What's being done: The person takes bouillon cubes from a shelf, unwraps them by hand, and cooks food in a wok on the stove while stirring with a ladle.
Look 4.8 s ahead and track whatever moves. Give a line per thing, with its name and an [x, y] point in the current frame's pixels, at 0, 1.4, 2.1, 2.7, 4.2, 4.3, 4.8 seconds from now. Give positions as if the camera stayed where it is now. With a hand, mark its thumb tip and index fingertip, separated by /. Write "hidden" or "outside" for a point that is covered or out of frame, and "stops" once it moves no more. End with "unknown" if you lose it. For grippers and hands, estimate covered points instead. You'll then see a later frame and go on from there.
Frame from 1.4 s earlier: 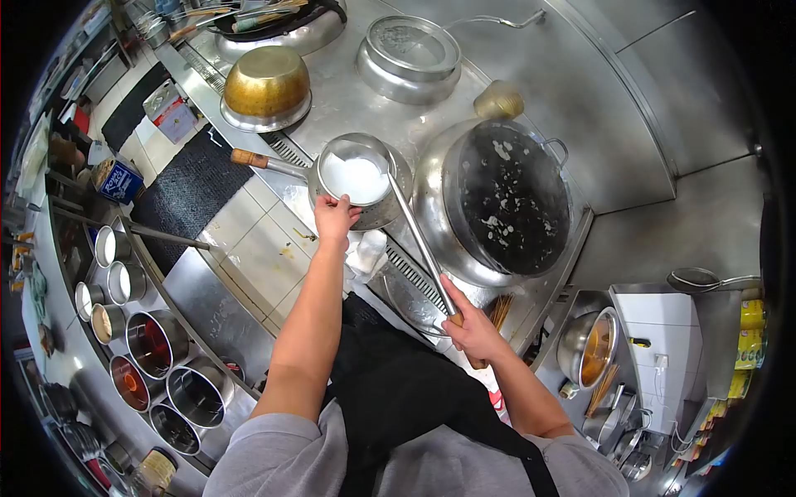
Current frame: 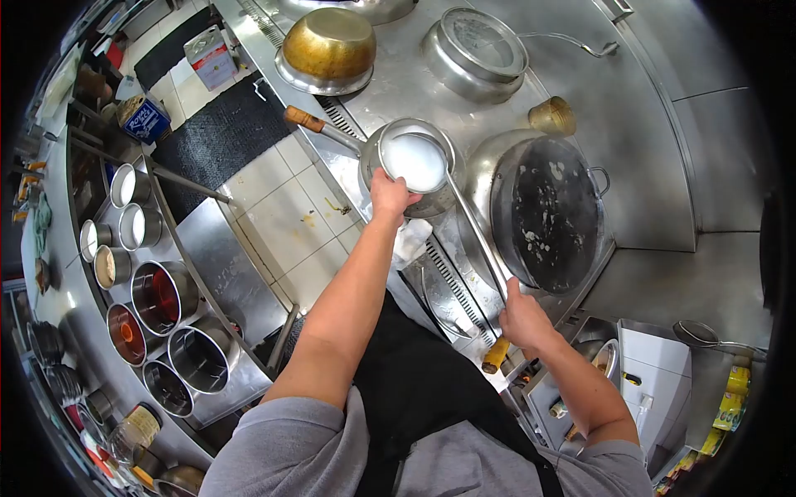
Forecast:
left hand: [403, 178]/[397, 175] [389, 154]/[386, 151] [389, 149]/[385, 152] [412, 187]/[405, 189] [413, 187]/[403, 186] [413, 187]/[404, 186] [417, 189]/[409, 190]
right hand: [508, 313]/[514, 295] [508, 315]/[507, 296] [522, 307]/[519, 297] [490, 327]/[500, 312] [485, 308]/[496, 290] [485, 309]/[495, 293] [485, 316]/[493, 305]

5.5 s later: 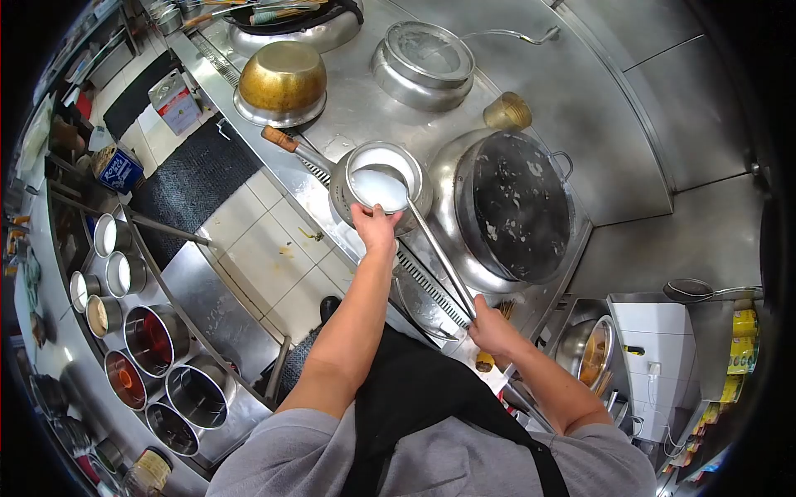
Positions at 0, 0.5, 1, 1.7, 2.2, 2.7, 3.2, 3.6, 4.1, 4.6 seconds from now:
long steel ladle with wooden handle: [425, 231] [435, 225] [438, 219] [433, 211] [428, 205] [428, 205] [424, 223] [431, 217] [432, 213] [439, 204]
left hand: [379, 204]/[371, 209] [378, 203]/[369, 209] [377, 205]/[370, 207] [373, 203]/[365, 206] [367, 199]/[359, 198] [361, 193]/[353, 194] [358, 191]/[355, 196] [372, 203]/[363, 200] [366, 199]/[358, 201] [371, 202]/[363, 204]
right hand: [475, 324]/[480, 312] [494, 314]/[496, 297] [506, 300]/[501, 284] [513, 282]/[512, 266] [512, 268]/[512, 257] [513, 259]/[507, 256] [464, 320]/[464, 308] [453, 319]/[458, 308] [480, 300]/[486, 280] [512, 282]/[510, 267]

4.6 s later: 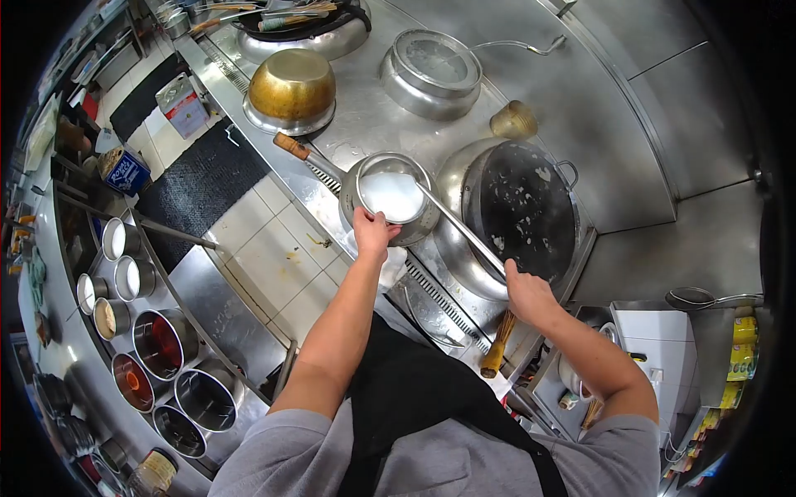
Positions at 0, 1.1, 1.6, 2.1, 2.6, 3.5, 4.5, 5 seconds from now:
long steel ladle with wooden handle: [448, 215] [443, 234] [443, 230] [443, 222] [434, 235] [449, 229] [449, 218] [446, 218]
right hand: [518, 291]/[517, 277] [494, 323]/[500, 304] [496, 320]/[502, 301] [506, 308]/[503, 294] [495, 306]/[485, 303] [485, 331]/[492, 313] [512, 299]/[511, 284] [506, 304]/[506, 286]

